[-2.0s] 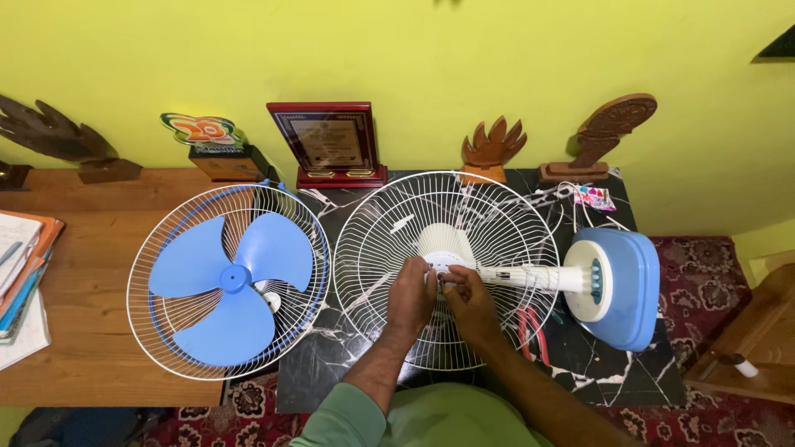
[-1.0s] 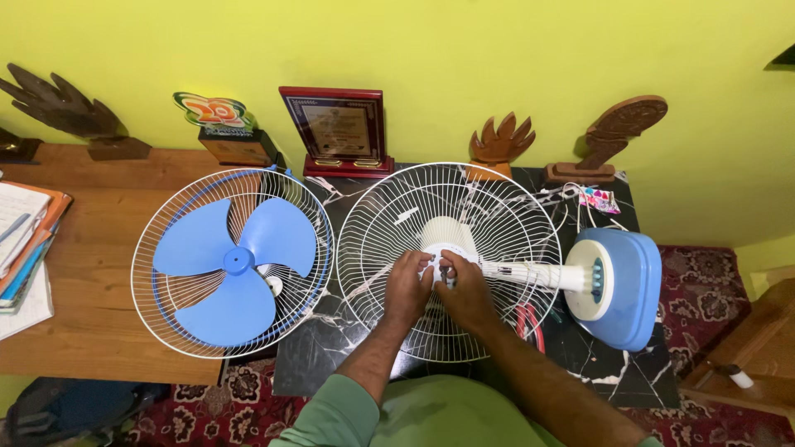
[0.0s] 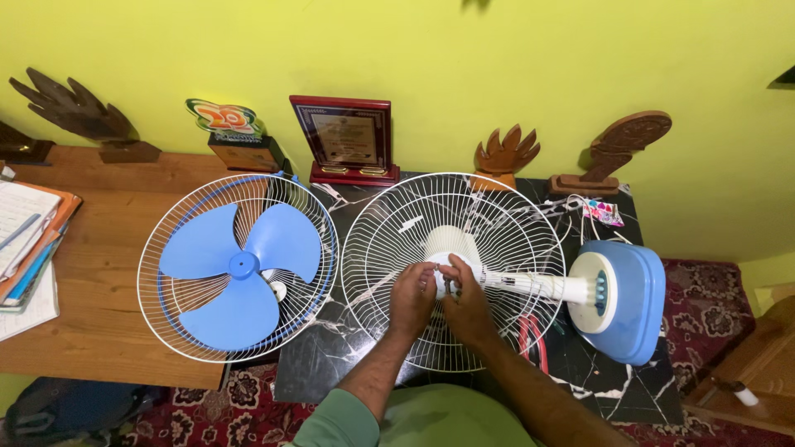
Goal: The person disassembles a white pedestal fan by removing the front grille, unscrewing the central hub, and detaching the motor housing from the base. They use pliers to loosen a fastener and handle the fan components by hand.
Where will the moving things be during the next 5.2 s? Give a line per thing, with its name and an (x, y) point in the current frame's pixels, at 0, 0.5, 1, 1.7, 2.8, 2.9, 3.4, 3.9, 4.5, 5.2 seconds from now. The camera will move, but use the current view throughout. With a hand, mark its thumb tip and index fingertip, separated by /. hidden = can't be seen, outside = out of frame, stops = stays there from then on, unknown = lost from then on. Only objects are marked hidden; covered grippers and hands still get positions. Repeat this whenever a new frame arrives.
right hand: (446, 296)/(451, 255) (450, 303)/(450, 260) (441, 282)/(451, 252) (445, 280)/(444, 261) (449, 269)/(446, 255) (450, 268)/(448, 258) (445, 270)/(442, 262) (452, 267)/(443, 261) (435, 272)/(435, 260) (444, 269)/(436, 261)

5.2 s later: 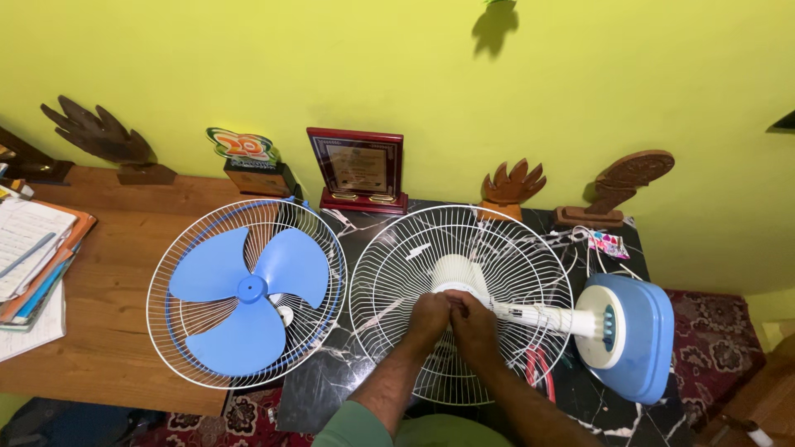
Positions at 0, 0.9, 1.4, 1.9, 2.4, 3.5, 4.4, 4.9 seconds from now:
red-handled pliers: (535, 359) (535, 359) (535, 359) (535, 359) (535, 359) (535, 359) (517, 385) (544, 405)
left hand: (443, 297)/(448, 311) (519, 362)/(517, 377) (496, 365)/(501, 371) (446, 332)/(437, 335) (449, 323)/(441, 320) (454, 328)/(442, 327) (431, 344)/(419, 336) (438, 358)/(430, 359)
right hand: (452, 304)/(445, 294) (531, 378)/(530, 364) (555, 377)/(553, 377) (542, 357)/(540, 379) (541, 383)/(540, 388) (538, 372)/(535, 381) (523, 392)/(530, 381) (551, 409)/(551, 410)

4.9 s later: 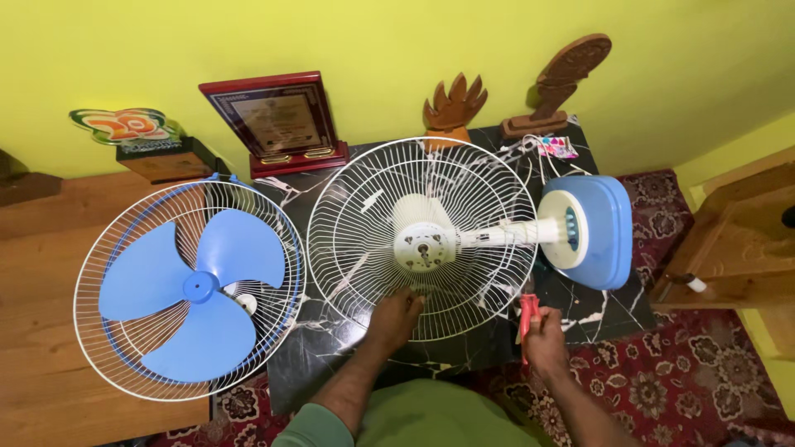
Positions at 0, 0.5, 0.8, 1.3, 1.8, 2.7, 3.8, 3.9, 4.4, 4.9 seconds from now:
red-handled pliers: (528, 313) (466, 335) (429, 320) (414, 311) (414, 302) (418, 297) (448, 315) (466, 323) (504, 299) (492, 286)
left hand: (422, 300)/(415, 303) (424, 284)/(443, 295) (427, 282)/(436, 287) (417, 276)/(426, 284) (416, 272)/(442, 290) (419, 271)/(436, 286) (412, 271)/(421, 279) (413, 272)/(421, 279) (414, 270)/(426, 282) (418, 267)/(407, 275)
right hand: (535, 315)/(535, 316) (470, 338)/(462, 342) (427, 330)/(422, 332) (428, 349)/(404, 325) (431, 322)/(400, 311) (430, 314)/(419, 305) (485, 355)/(461, 322) (495, 369)/(472, 343) (524, 348)/(505, 323) (525, 328)/(492, 310)

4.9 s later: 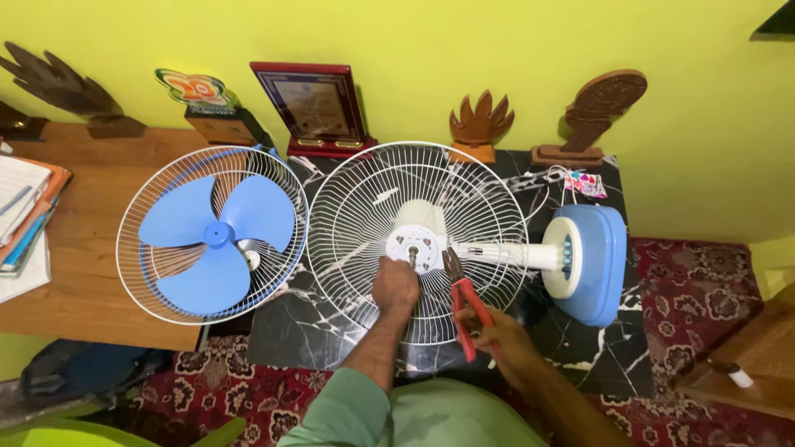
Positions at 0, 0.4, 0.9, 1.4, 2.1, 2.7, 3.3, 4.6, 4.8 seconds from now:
red-handled pliers: (463, 296) (542, 336) (510, 320) (502, 305) (476, 306) stops
left hand: (401, 262)/(391, 269) (404, 256)/(396, 267) (407, 264)/(392, 267) (400, 258)/(388, 267) (400, 277)/(396, 270) (375, 271)/(380, 281) (373, 266)/(375, 275) (385, 255)/(387, 279) (383, 258)/(382, 281)
right hand: (482, 342)/(457, 318) (548, 385)/(541, 354) (514, 351)/(517, 318) (504, 335)/(510, 313) (466, 320)/(475, 309) (399, 269)/(387, 276) (399, 264)/(385, 271) stops

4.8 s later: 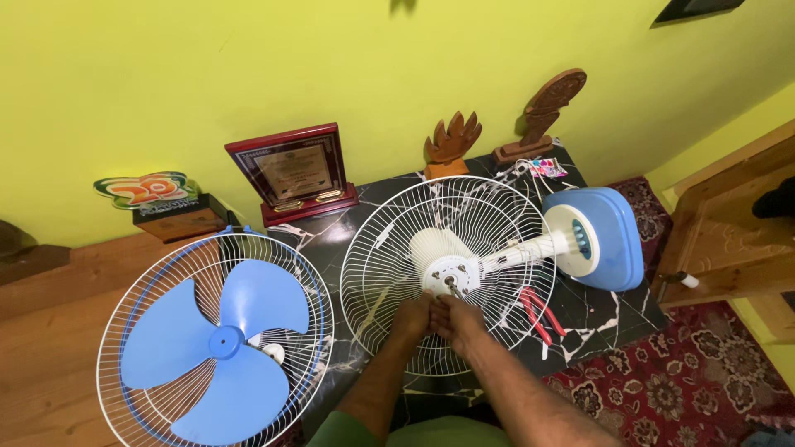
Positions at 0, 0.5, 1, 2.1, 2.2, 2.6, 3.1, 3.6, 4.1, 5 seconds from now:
left hand: (428, 291)/(436, 314) (426, 289)/(439, 311) (424, 289)/(438, 308) (423, 286)/(436, 306) (423, 285)/(433, 306) (423, 286)/(431, 310) (424, 286)/(431, 311) (425, 286)/(434, 311) (425, 288)/(434, 311) (401, 295)/(374, 278)

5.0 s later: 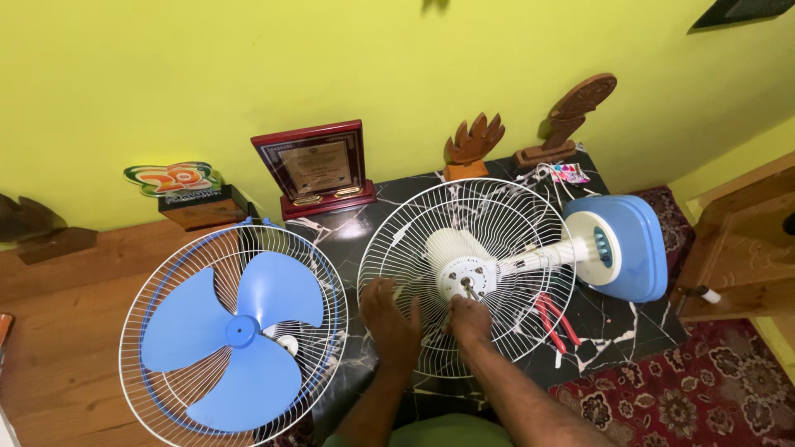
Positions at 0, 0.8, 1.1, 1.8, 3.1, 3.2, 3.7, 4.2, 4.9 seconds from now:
white and blue fan with rear wire grille: (508, 266) (506, 265) (510, 256) (510, 259) (510, 262) (510, 260) (511, 256) (514, 249) (513, 242)
left hand: (417, 297)/(390, 280) (379, 284)/(384, 292) (382, 277)/(386, 283) (381, 278)/(387, 284) (381, 281)/(385, 287) (381, 282)/(386, 291) (382, 276)/(386, 285) (384, 266)/(387, 274) (386, 270)/(390, 267)
right hand: (456, 300)/(446, 309) (453, 298)/(456, 301) (457, 286)/(465, 294) (457, 287)/(459, 297) (463, 292)/(463, 303) (463, 293)/(465, 301) (457, 290)/(463, 297) (460, 285)/(468, 282) (458, 266)/(467, 266)

